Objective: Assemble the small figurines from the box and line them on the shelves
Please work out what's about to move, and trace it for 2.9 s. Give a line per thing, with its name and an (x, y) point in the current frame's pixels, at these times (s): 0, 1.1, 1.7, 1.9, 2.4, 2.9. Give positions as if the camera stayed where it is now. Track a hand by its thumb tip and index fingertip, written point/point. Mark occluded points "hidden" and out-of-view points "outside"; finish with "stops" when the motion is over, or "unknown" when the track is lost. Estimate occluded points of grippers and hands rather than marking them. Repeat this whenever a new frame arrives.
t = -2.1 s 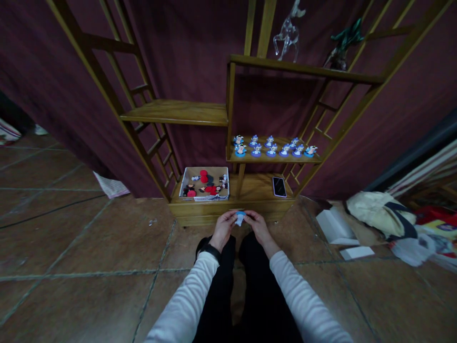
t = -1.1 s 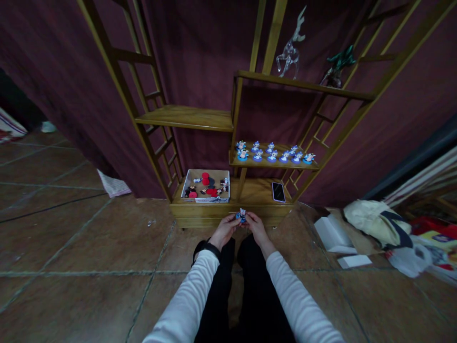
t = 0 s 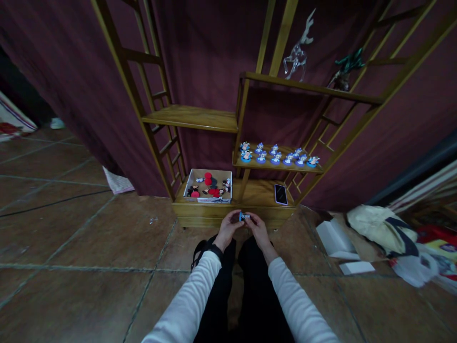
left hand: (243, 223)/(240, 211) (239, 220)/(239, 213) stops

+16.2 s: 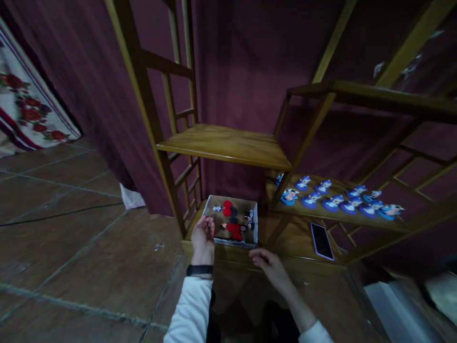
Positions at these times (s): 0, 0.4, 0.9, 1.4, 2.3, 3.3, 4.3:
purple and white duck figurine: (218, 208) (218, 208) (218, 208) (226, 214) (248, 232) (258, 229) (248, 224)
left hand: (208, 223)/(205, 218) (196, 214)/(192, 209) (197, 210)/(195, 205) (196, 209)/(194, 204) (233, 227)/(234, 224) unknown
right hand: (255, 258)/(251, 254) (239, 216)/(234, 214) (228, 211)/(222, 208) (214, 214)/(212, 212) (246, 233)/(246, 230) (255, 230)/(254, 227) (248, 226)/(247, 219)

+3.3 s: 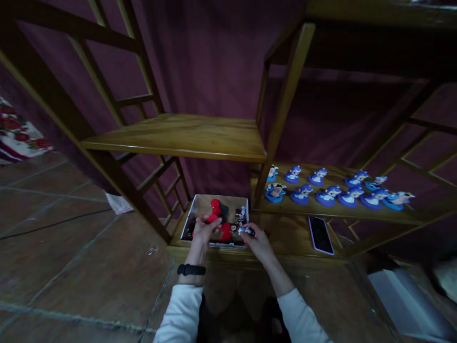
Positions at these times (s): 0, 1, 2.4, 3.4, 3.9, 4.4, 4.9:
purple and white duck figurine: (246, 231) (235, 225) (234, 228) (232, 222) (232, 225) (232, 223) (236, 225)
red round figurine base: hidden (224, 228) (226, 226) (229, 233) (228, 234) (229, 216) (231, 216)
right hand: (241, 232)/(241, 228) (233, 228)/(233, 220) (235, 230)/(232, 223) (232, 228)/(231, 222) (232, 230)/(230, 225) (237, 225)/(235, 219) (239, 226)/(236, 218)

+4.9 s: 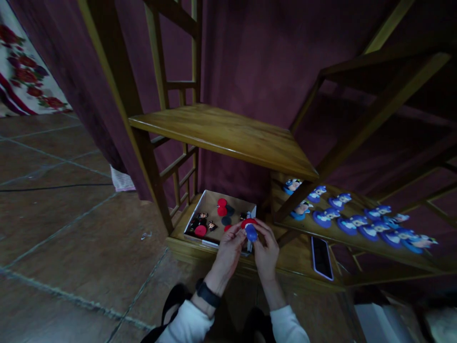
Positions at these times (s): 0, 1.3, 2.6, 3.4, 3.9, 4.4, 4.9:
purple and white duck figurine: (251, 232) (245, 228) (253, 234) (243, 236) (245, 241) (248, 241) (246, 244)
red round figurine base: (248, 223) (238, 230) hidden (239, 229) (244, 230) stops
left hand: (248, 232)/(247, 223) (242, 231)/(238, 231) (242, 240)/(246, 225) (241, 236)/(241, 230) (245, 235)/(242, 230) (246, 236)/(247, 233) (247, 237)/(247, 236)
right hand: (255, 235)/(253, 226) (245, 235)/(243, 228) (247, 238)/(250, 229) (244, 239)/(245, 230) (252, 234)/(248, 227) (252, 233)/(249, 229) (251, 237)/(247, 234)

